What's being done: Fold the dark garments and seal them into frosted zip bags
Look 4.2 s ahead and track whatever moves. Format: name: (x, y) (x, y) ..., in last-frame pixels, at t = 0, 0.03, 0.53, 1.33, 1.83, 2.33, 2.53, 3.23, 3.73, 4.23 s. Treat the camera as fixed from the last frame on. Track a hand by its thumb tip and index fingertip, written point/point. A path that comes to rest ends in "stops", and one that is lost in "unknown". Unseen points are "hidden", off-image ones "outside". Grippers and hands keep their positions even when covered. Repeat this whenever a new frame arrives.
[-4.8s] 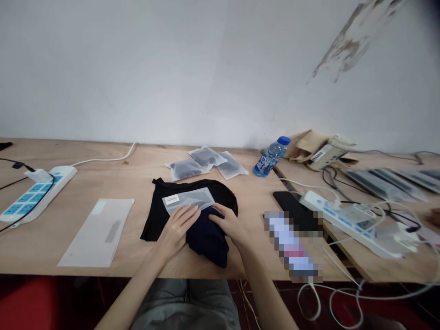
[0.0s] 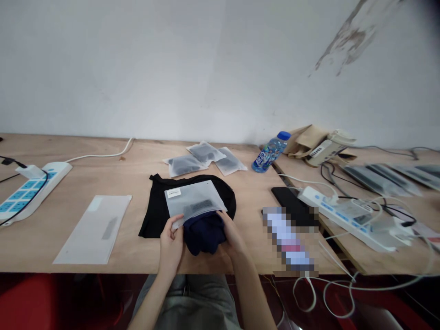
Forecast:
navy garment: (204, 232) (204, 232) (204, 229) (198, 223) (199, 226) (199, 226) (197, 222) (192, 220) (190, 216) (192, 216)
frosted zip bag with label: (195, 201) (195, 201) (194, 199) (194, 198) (190, 203) (188, 204) (191, 201) (188, 207) stops
left hand: (184, 222)/(182, 214) (184, 222)/(182, 213) (186, 224)/(181, 214) (188, 213)/(187, 207) (193, 220)/(188, 214) (189, 214)/(184, 215) (193, 219)/(186, 209) (184, 219)/(178, 210) (178, 219)/(178, 221) (185, 222)/(181, 219)

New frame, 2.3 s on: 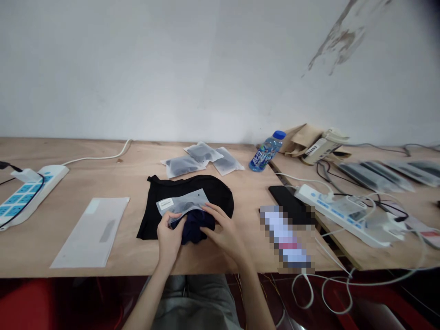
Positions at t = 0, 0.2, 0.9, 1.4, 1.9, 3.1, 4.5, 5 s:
navy garment: (196, 225) (194, 222) (189, 221) (187, 217) (189, 216) (191, 213) (189, 216) (188, 215)
frosted zip bag with label: (184, 204) (188, 201) (184, 207) (184, 208) (185, 208) (189, 211) (187, 215) (185, 211)
left hand: (186, 215)/(181, 215) (190, 219)/(183, 210) (181, 219)/(175, 211) (175, 219)/(176, 221) (182, 223)/(178, 219) (179, 233)/(177, 230) (165, 235)/(165, 232) (184, 220)/(187, 203)
right hand: (204, 226)/(201, 206) (208, 216)/(203, 209) (201, 220)/(199, 206) (203, 214)/(203, 218) (200, 214)/(200, 215) (183, 233)/(186, 245) (219, 211)/(220, 220) (195, 214)/(189, 202)

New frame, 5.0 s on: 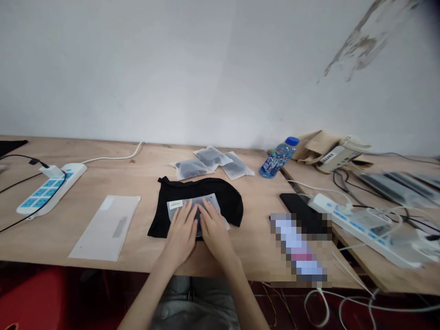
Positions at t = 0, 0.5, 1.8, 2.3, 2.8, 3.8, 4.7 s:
frosted zip bag with label: (196, 214) (195, 215) (193, 171) stops
black garment: (192, 200) (192, 200) (192, 200) (196, 225) (197, 236) (203, 222) (204, 250)
left hand: (193, 222)/(197, 206) (193, 221)/(197, 205) (163, 221)/(164, 210) (159, 244)/(164, 226) (172, 203)/(177, 195) (163, 183)/(160, 187) (172, 237)/(177, 224)
right hand: (204, 217)/(198, 205) (205, 214)/(203, 202) (212, 166)/(208, 165) (225, 226)/(222, 212) (236, 203)/(233, 198) (250, 192)/(247, 196) (251, 240)/(247, 233)

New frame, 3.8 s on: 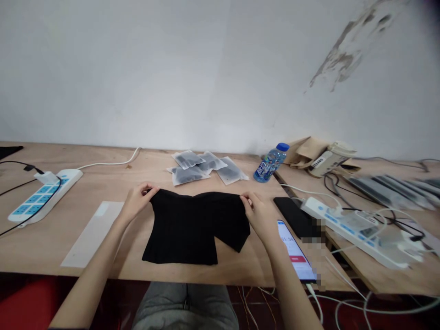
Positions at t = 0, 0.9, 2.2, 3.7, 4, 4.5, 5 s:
black garment: (195, 225) (194, 250) (190, 247) (178, 247) (198, 239) (196, 229) (187, 231)
left hand: (158, 187)/(156, 191) (167, 242)/(171, 228) (205, 235)/(210, 233) (215, 228)/(214, 228) (223, 218)/(219, 225) (188, 207)/(179, 215) (181, 212)/(174, 210)
right hand: (243, 196)/(241, 199) (245, 243)/(241, 236) (236, 226)/(238, 224) (213, 245)/(217, 255) (228, 237)/(230, 240) (185, 239)/(182, 229) (190, 239)/(185, 230)

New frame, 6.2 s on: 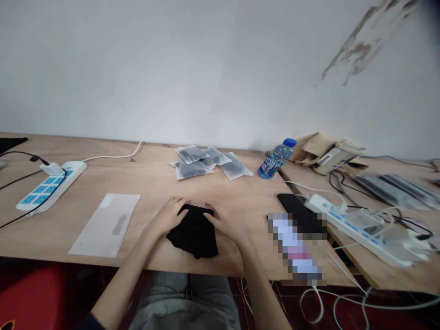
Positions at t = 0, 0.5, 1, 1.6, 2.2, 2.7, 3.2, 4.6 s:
black garment: (194, 231) (193, 232) (194, 212) (196, 215) (196, 217) (196, 221) (190, 227) (182, 235)
frosted zip bag with label: (106, 225) (106, 225) (106, 225) (106, 225) (106, 225) (106, 225) (106, 225) (131, 207)
left hand: (186, 209)/(191, 202) (184, 224)/(194, 206) (180, 202)/(189, 199) (186, 228)/(187, 222) (188, 223)/(196, 205) (190, 223)/(188, 214) (183, 228)/(183, 221) (134, 220)/(136, 216)
right hand: (206, 212)/(205, 203) (197, 223)/(202, 211) (208, 205)/(200, 203) (200, 236)/(200, 214) (195, 226)/(194, 202) (197, 225)/(196, 215) (197, 218)/(195, 215) (184, 231)/(183, 223)

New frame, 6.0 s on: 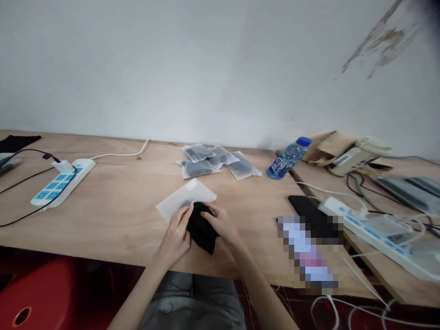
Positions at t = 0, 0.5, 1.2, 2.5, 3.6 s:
black garment: (203, 227) (204, 216) (197, 210) (200, 217) (197, 225)
frosted zip bag with label: (186, 200) (192, 209) (198, 209) (203, 216) (201, 226)
left hand: (183, 229)/(193, 205) (193, 233)/(203, 210) (186, 234)/(207, 213) (221, 189)/(222, 192) (196, 227)/(197, 210)
right hand: (202, 212)/(197, 203) (207, 204)/(205, 200) (199, 234)/(184, 224) unknown

